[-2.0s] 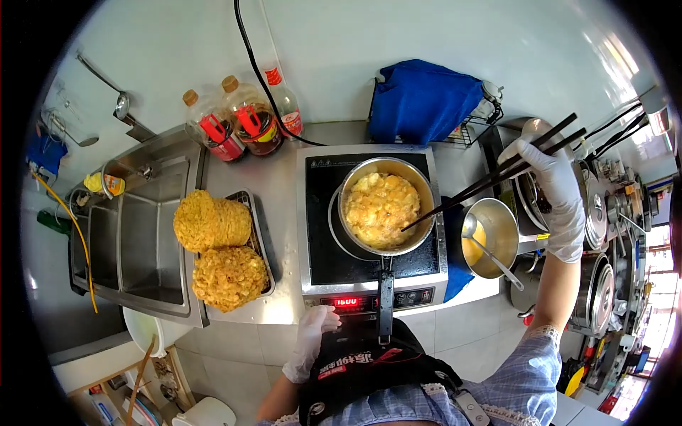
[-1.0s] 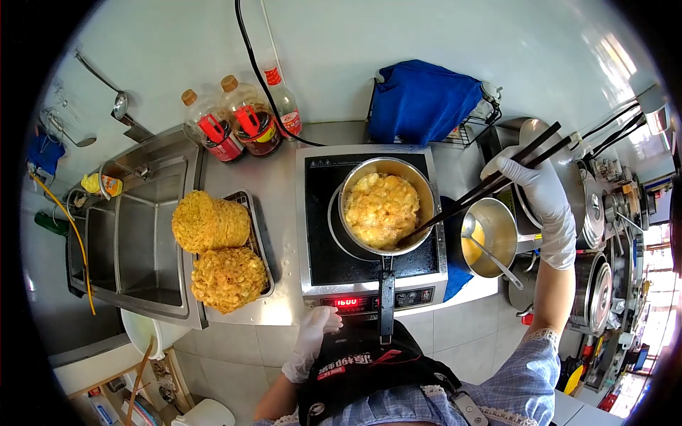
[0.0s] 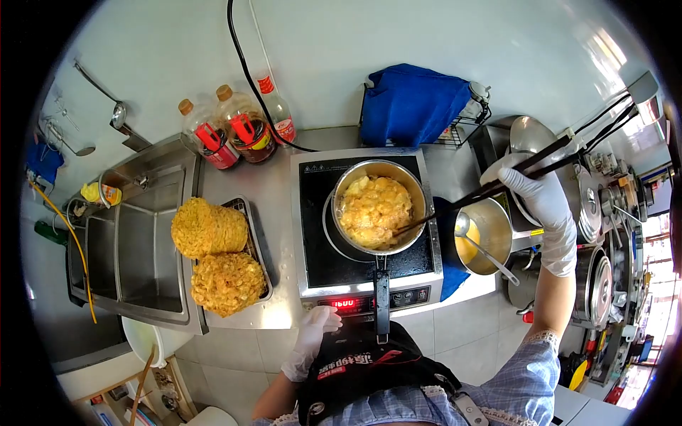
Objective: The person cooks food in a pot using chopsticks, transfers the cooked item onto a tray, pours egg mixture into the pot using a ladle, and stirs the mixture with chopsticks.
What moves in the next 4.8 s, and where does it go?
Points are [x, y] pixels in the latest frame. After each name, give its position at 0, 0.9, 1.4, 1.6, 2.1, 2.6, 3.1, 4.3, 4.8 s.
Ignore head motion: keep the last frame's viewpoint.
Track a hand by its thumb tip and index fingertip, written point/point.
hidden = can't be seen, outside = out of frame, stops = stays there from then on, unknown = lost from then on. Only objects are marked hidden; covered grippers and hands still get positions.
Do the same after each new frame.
long dark chopsticks: [486, 192] [500, 194] [497, 200] [493, 201] [489, 199] [500, 207] [440, 271] [440, 271] [427, 268]
right hand: [501, 171]/[500, 173] [518, 177]/[511, 167] [516, 182]/[513, 182] [502, 186]/[499, 187] [518, 178]/[511, 178] [527, 189]/[520, 189] [440, 301]/[444, 290] [442, 298]/[449, 288] [429, 294]/[433, 281]

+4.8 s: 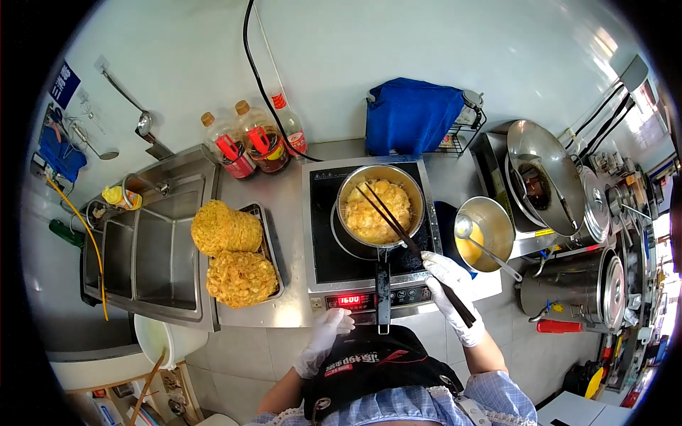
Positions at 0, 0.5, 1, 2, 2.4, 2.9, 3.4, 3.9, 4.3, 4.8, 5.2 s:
long dark chopsticks: [420, 253] [416, 255] [420, 255] [428, 255] [418, 254] [419, 256] [438, 258] [437, 256] [475, 244] [485, 278] [490, 293]
golden fried egg patty: [378, 211] [378, 211] [378, 211] [378, 210] [378, 213] [379, 212] [377, 211] [376, 210] [372, 209] [370, 214] [367, 224]
steel saucepan with black handle: [380, 207] [380, 207] [380, 207] [380, 207] [380, 207] [380, 207] [380, 207] [380, 207] [380, 206] [383, 212] [388, 221]
left hand: [339, 310]/[348, 313] [339, 311]/[348, 314] [338, 310]/[347, 313] [343, 310]/[352, 312] [351, 327]/[354, 331] [350, 319]/[357, 323] [356, 308]/[365, 310] [380, 303]/[390, 306] [394, 296]/[399, 302] [393, 299]/[393, 308] [394, 304]/[395, 311]
right hand: [423, 278]/[426, 265] [419, 276]/[421, 265] [424, 279]/[426, 267] [429, 281]/[434, 268] [421, 278]/[422, 266] [420, 277]/[422, 265] [439, 283]/[444, 271] [438, 279]/[441, 266] [529, 264]/[515, 257] [536, 286]/[525, 284] [535, 292]/[522, 294]

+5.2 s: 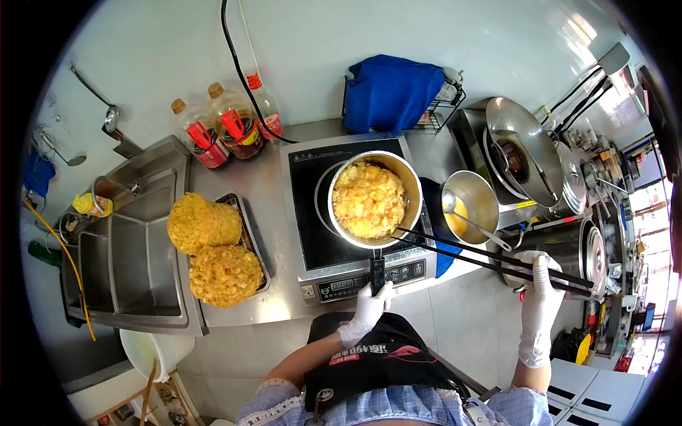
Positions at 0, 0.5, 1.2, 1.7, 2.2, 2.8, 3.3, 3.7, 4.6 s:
long dark chopsticks: [496, 262] [480, 258] [440, 265] [441, 252] [437, 244] [439, 237] [442, 237] [454, 235] [478, 225]
golden fried egg patty: [368, 199] [368, 203] [371, 194] [372, 191] [368, 190] [369, 191] [369, 187] [379, 182] [397, 171]
steel saucepan with black handle: [375, 199] [377, 202] [377, 197] [376, 195] [376, 192] [377, 189] stops
left hand: [389, 284]/[391, 290] [389, 282]/[389, 292] [395, 282]/[395, 290] [397, 281]/[397, 292] [396, 280]/[395, 291] [395, 279]/[396, 289] [395, 279]/[395, 286] [393, 278]/[394, 287] [380, 271]/[390, 277]
right hand: [540, 257]/[526, 260] [508, 248]/[497, 253] [459, 268]/[450, 258] [459, 252]/[448, 245] [459, 244]/[448, 236] [460, 237]/[449, 229] [469, 241]/[457, 232] [483, 239]/[471, 231] [506, 229]/[493, 220]

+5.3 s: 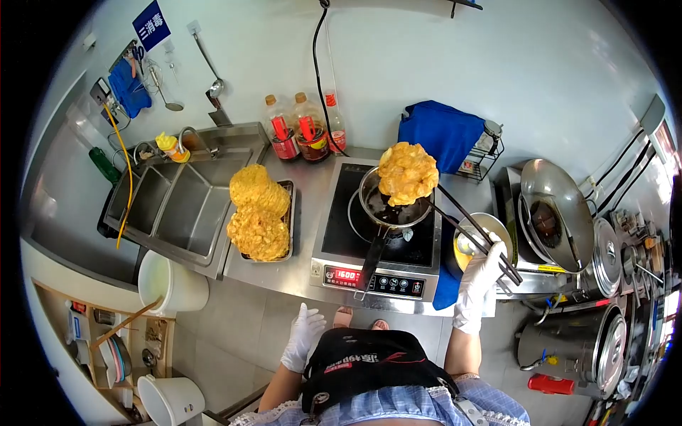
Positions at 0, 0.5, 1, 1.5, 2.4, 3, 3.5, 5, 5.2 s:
long dark chopsticks: [475, 235] [479, 234] [481, 230] [475, 230] [471, 242] [468, 240] [467, 243] [287, 235] [284, 234]
golden fried egg patty: [407, 173] [412, 166] [414, 168] [408, 174] [415, 173] [414, 165] [413, 175] [249, 223] [246, 220]
left hand: [302, 305]/[318, 312] [308, 306]/[324, 312] [312, 311]/[329, 317] [309, 317]/[325, 322] [280, 294]/[296, 304] [281, 286]/[296, 298] [284, 287]/[299, 299] [250, 308]/[265, 314] [250, 305]/[265, 312]
right hand: [502, 243]/[493, 234] [509, 239]/[499, 231] [509, 236]/[501, 228] [505, 239]/[493, 227] [498, 258]/[490, 247] [497, 256]/[488, 243] [492, 258]/[486, 246] [310, 229]/[306, 228] [306, 230]/[301, 228]

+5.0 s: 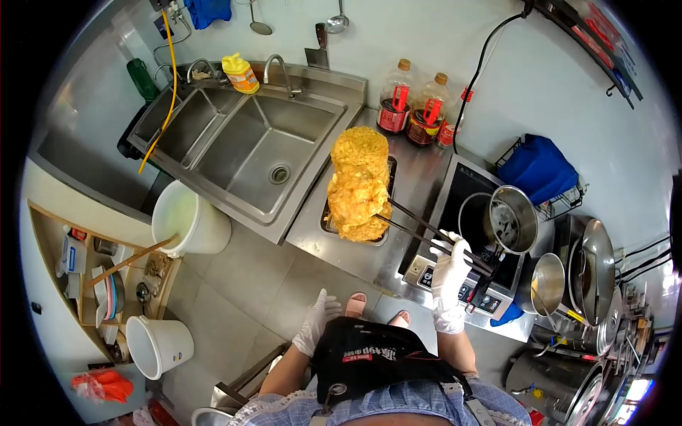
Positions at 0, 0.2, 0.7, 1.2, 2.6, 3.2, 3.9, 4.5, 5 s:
long dark chopsticks: [430, 236] [434, 236] [429, 242] [450, 264] [539, 275] [572, 261] [610, 242] [594, 204] [556, 154]
golden fried egg patty: [357, 197] [357, 193] [361, 199] [365, 209] stops
steel mixing bowl: [548, 284] [548, 284] [548, 284] [548, 284] [548, 284] [550, 288] [600, 286] [586, 264] [563, 226]
steel ladle: [545, 292] [545, 292] [545, 292] [545, 292] [545, 292] [558, 303] [585, 303] [581, 287] [581, 249]
left hand: [322, 290]/[335, 299] [323, 287]/[336, 296] [325, 284]/[337, 295] [327, 282]/[339, 292] [541, 286]/[539, 290] [530, 282]/[533, 274] [587, 268]/[588, 263] [572, 237]/[573, 217] [537, 196]/[534, 180]
right hand: [466, 241]/[454, 235] [467, 243]/[455, 236] [465, 250]/[450, 246] [503, 287]/[488, 279] [545, 335]/[549, 332] [565, 319]/[563, 316] [580, 330]/[587, 325] [606, 289]/[598, 292] [617, 246]/[605, 252]

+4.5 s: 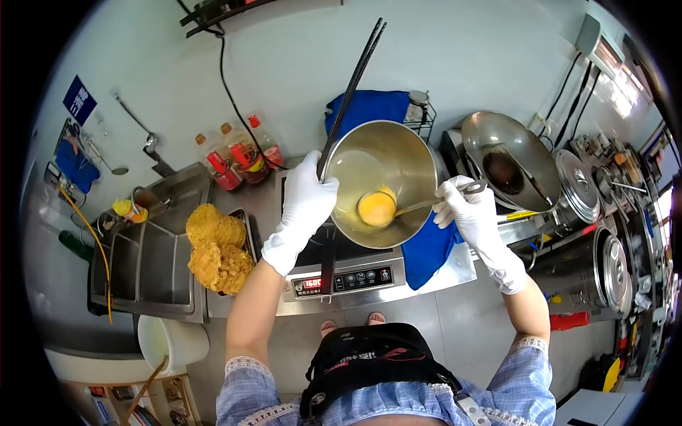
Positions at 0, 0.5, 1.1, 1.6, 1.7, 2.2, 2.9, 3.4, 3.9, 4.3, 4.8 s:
long dark chopsticks: [338, 122] [250, 133] [167, 197] [137, 284] [137, 292] [137, 304] stops
steel mixing bowl: [379, 184] [299, 181] [220, 203] [204, 268] [204, 277] [196, 287] stops
steel ladle: [419, 206] [350, 177] [337, 153] [340, 182] [340, 184] [334, 189] [329, 189] [321, 191] [314, 193] stops
left hand: [330, 177]/[323, 158] [256, 182]/[253, 169] [189, 228]/[186, 214] [180, 305]/[178, 296] [181, 313]/[178, 304] [177, 322]/[175, 315] [179, 320]/[177, 320] [179, 321]/[176, 317] [179, 322]/[175, 326] [179, 322]/[177, 319] [179, 323]/[175, 320]
right hand: [444, 186]/[439, 196] [383, 133]/[378, 154] [373, 115]/[370, 130] [362, 170]/[362, 175] [362, 174]/[361, 179] [357, 180]/[357, 186] [353, 179]/[354, 186] [347, 179]/[346, 189] [335, 183]/[339, 186] stops

